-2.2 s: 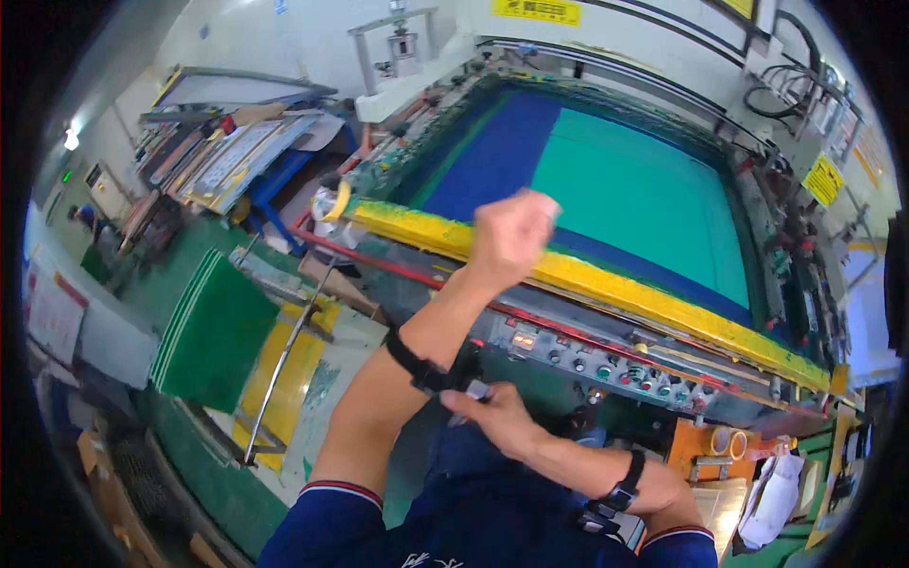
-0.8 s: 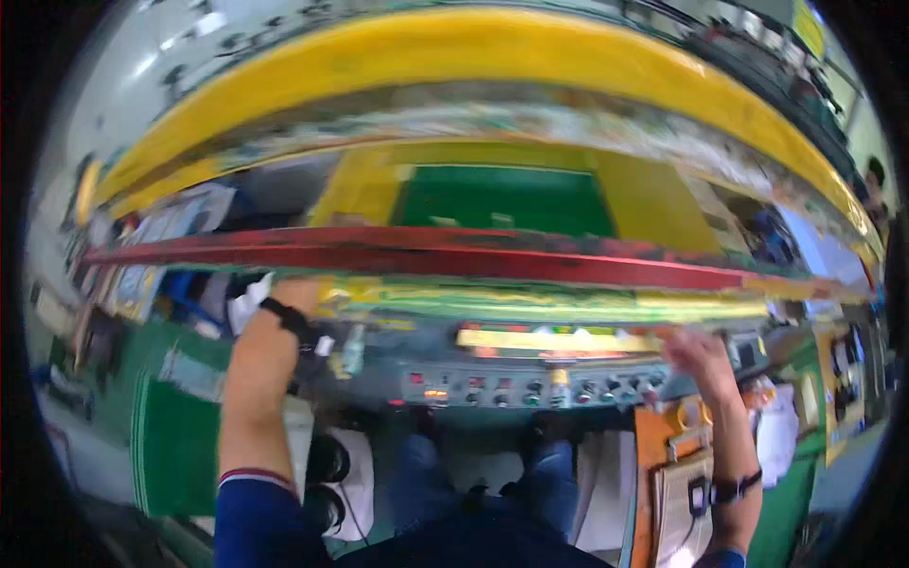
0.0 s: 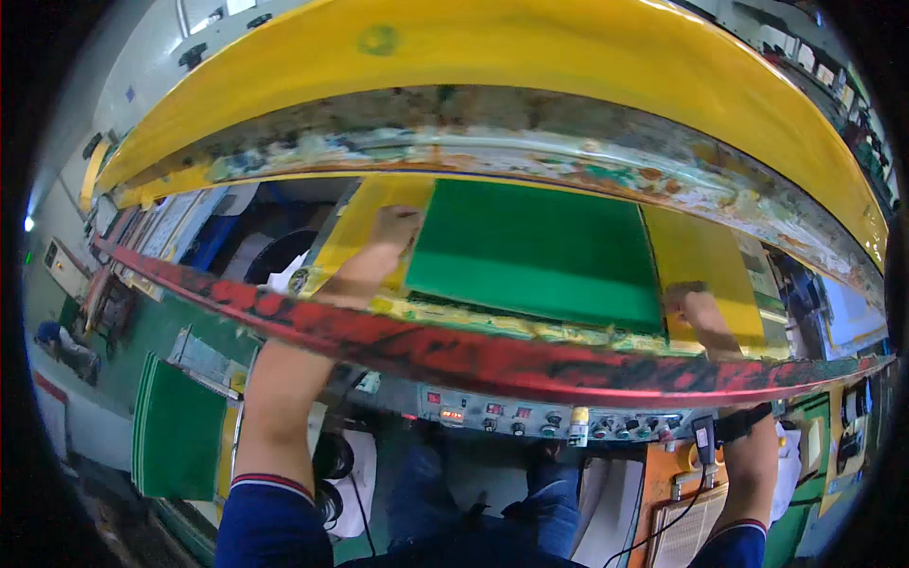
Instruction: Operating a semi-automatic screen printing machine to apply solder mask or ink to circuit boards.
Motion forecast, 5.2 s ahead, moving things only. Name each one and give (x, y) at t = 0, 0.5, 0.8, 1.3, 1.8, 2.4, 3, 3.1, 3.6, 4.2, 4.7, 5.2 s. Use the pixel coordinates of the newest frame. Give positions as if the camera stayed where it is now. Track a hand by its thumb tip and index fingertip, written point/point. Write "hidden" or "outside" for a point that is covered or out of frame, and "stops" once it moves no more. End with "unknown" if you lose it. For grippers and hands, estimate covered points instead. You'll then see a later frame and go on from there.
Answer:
circuit board panel: (537, 253) (540, 301) (515, 424) (479, 440) (563, 240) (545, 249) (554, 247) (552, 248) (554, 249) (557, 248) (553, 257) (553, 257)
left hand: (434, 225)/(436, 229) (363, 283)/(371, 273) (343, 384)/(360, 348) (259, 338)/(290, 306) (396, 228)/(416, 207) (441, 246)/(452, 216) (445, 248)/(455, 217) (445, 249)/(455, 217) (442, 252)/(450, 220) (427, 291)/(432, 264) (413, 303)/(418, 279) (445, 468)/(457, 459)
right hand: (679, 292)/(675, 302) (729, 258)/(698, 247) (721, 418)/(707, 375) (762, 434)/(737, 385) (716, 275)/(708, 274) (686, 273)/(681, 277) (687, 279)/(682, 282) (688, 279)/(683, 281) (685, 279)/(684, 275) (685, 277)/(684, 274) (667, 291)/(677, 268) (641, 529)/(649, 518)

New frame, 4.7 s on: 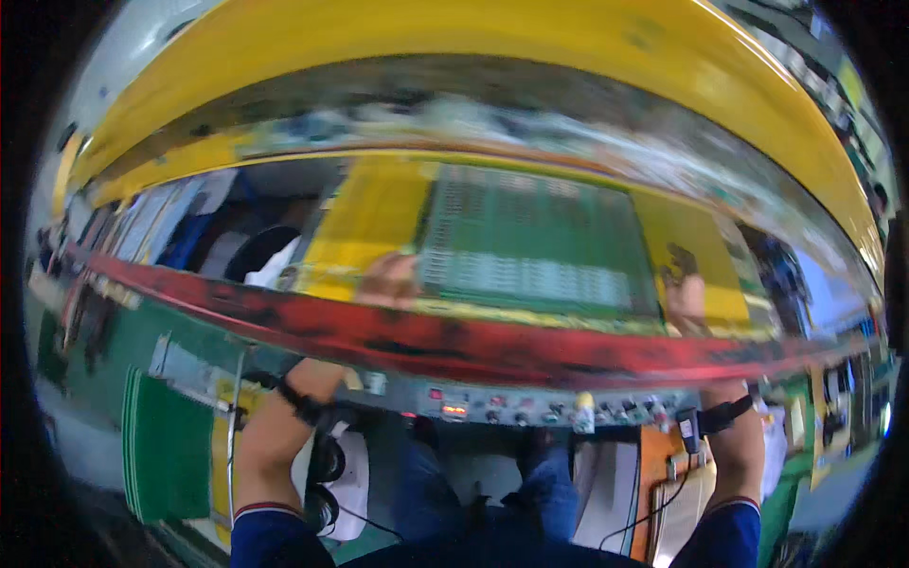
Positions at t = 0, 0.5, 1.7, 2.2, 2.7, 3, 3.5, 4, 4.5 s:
circuit board panel: (682, 514) (682, 514) (637, 533) (605, 452) (524, 409) (508, 443) (487, 458) (463, 458) (475, 450)
left hand: (403, 296)/(407, 270) (452, 464)/(463, 454) (624, 504)/(619, 508) (535, 488)/(547, 468) (378, 463)/(394, 452) (372, 464)/(383, 466) (358, 456)/(371, 458) (340, 457)/(352, 447) (347, 456)/(361, 452)
right hand: (652, 273)/(660, 251) (639, 501)/(645, 490) (589, 549)/(595, 529) (698, 511)/(706, 501) (661, 482)/(645, 462) (607, 493)/(618, 469) (597, 498)/(600, 489) (590, 494)/(591, 479) (588, 496)/(594, 475)

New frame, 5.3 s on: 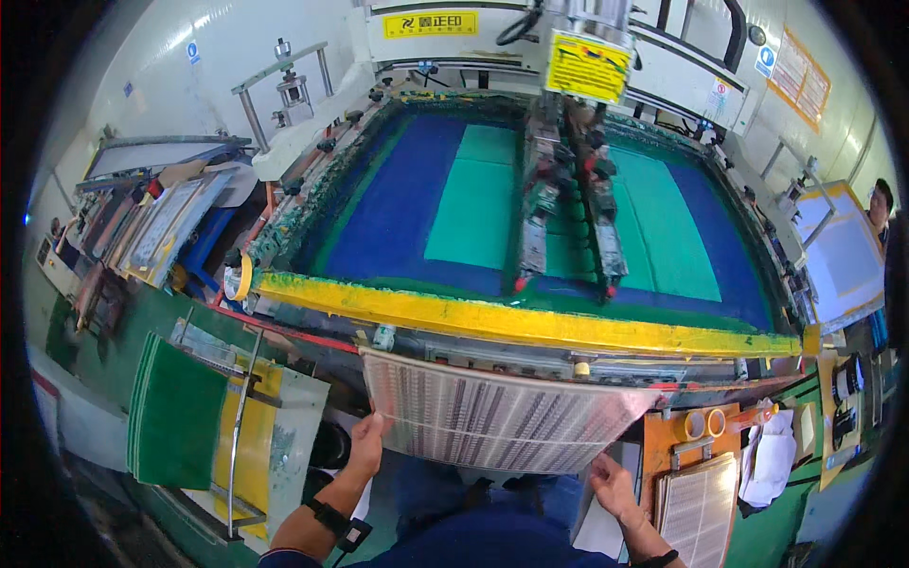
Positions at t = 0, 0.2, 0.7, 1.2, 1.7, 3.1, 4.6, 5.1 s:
circuit board panel: hidden hidden hidden hidden hidden (547, 209) (269, 259) (279, 265)
circuit board panel: (497, 415) (501, 414) (496, 418) (483, 424) (484, 425) (777, 331) (572, 188) (558, 197)
left hand: (378, 414)/(393, 411) (381, 412)/(395, 410) (374, 415)/(386, 412) (368, 427)/(383, 428) (370, 437)/(383, 438) (397, 228)/(399, 227) (170, 347)/(175, 345) (178, 341)/(183, 339)
right hand: (596, 478)/(596, 464) (598, 477)/(599, 462) (592, 475)/(593, 464) (596, 469)/(598, 458) (601, 474)/(604, 467) (823, 384)/(813, 382) (683, 259)/(675, 260) (695, 277)/(691, 282)

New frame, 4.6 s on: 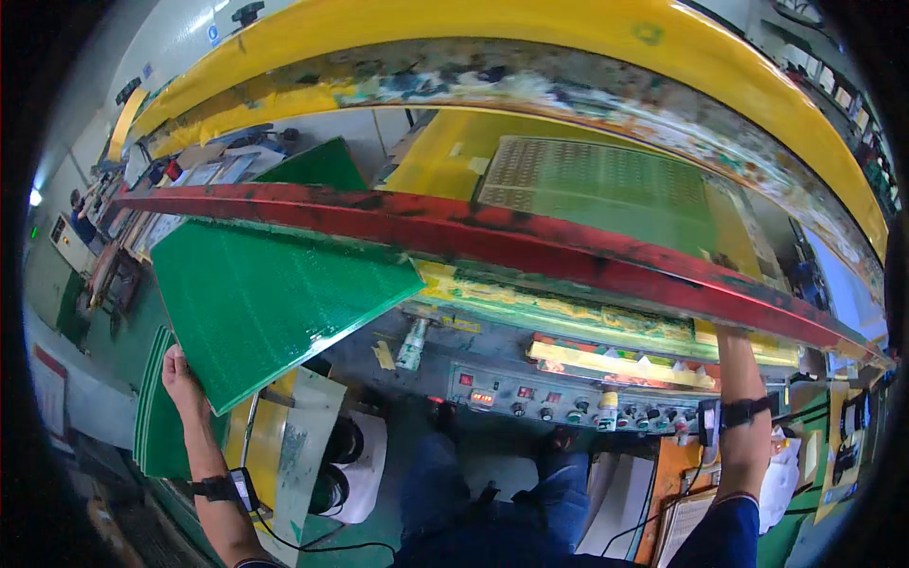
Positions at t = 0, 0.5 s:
right hand: (713, 283)/(704, 283) (722, 301)/(717, 306)

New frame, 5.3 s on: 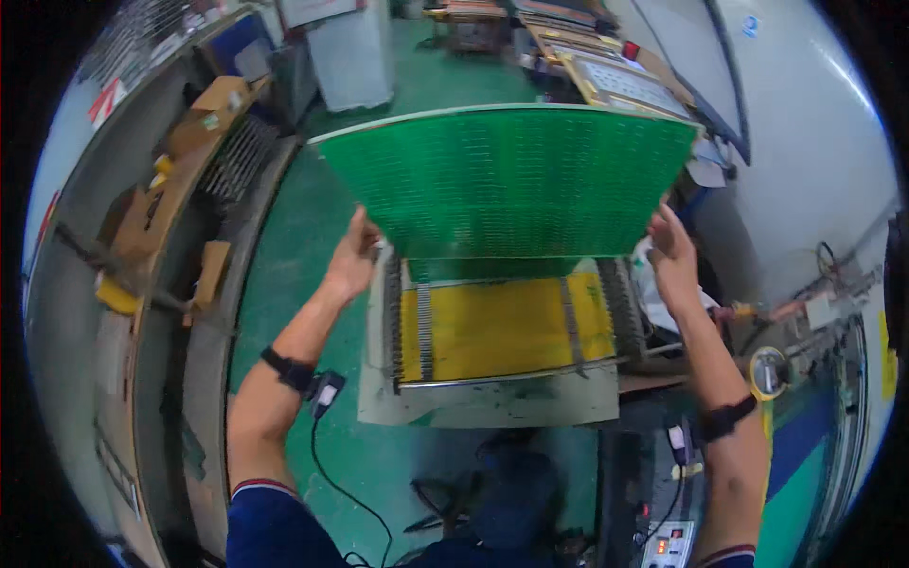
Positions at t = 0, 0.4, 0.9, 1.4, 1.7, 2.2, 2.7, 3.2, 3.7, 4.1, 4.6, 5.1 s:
circuit board panel: (511, 185) (503, 187) (514, 250) stops
left hand: (371, 252)/(363, 206) (364, 254)/(362, 202) (352, 238)/(343, 188) (681, 465)/(692, 457) (793, 463)/(780, 468) (803, 437)/(788, 431) (798, 447)/(780, 459) (798, 452)/(780, 464) (791, 464)/(775, 465) (786, 448)/(781, 446) (793, 446)/(777, 454) (791, 480)/(784, 479)
right hand: (653, 254)/(656, 201) (633, 224)/(632, 183) (626, 258)/(637, 226) outside unknown

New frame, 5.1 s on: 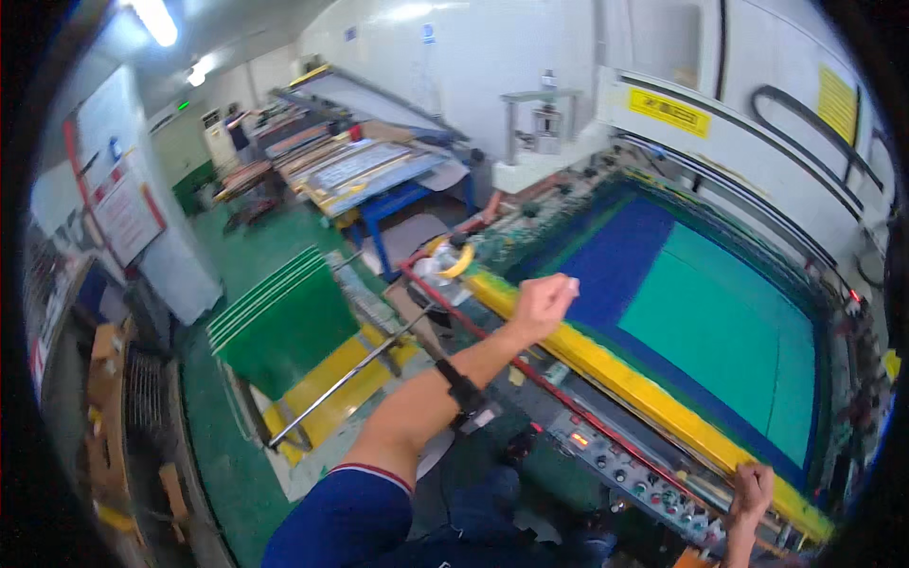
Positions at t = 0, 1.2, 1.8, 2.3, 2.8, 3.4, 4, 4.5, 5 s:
circuit board panel: hidden (719, 347) (680, 331) (685, 351) (634, 396) (712, 363) (691, 333) stops
left hand: (568, 283)/(570, 290) (611, 299)/(611, 296) (615, 270)/(614, 275) (568, 311)/(573, 300) (461, 338)/(473, 316) (601, 273)/(607, 263) (618, 297)/(632, 278) (615, 297)/(630, 275) (617, 297)/(633, 270)
right hand: (742, 478)/(742, 469) (764, 469)/(769, 459) (764, 384)/(759, 391) (800, 383)/(776, 375) (746, 516)/(763, 480) (784, 412)/(778, 412) (772, 381)/(771, 382) (763, 382)/(762, 384) (761, 382)/(762, 386)

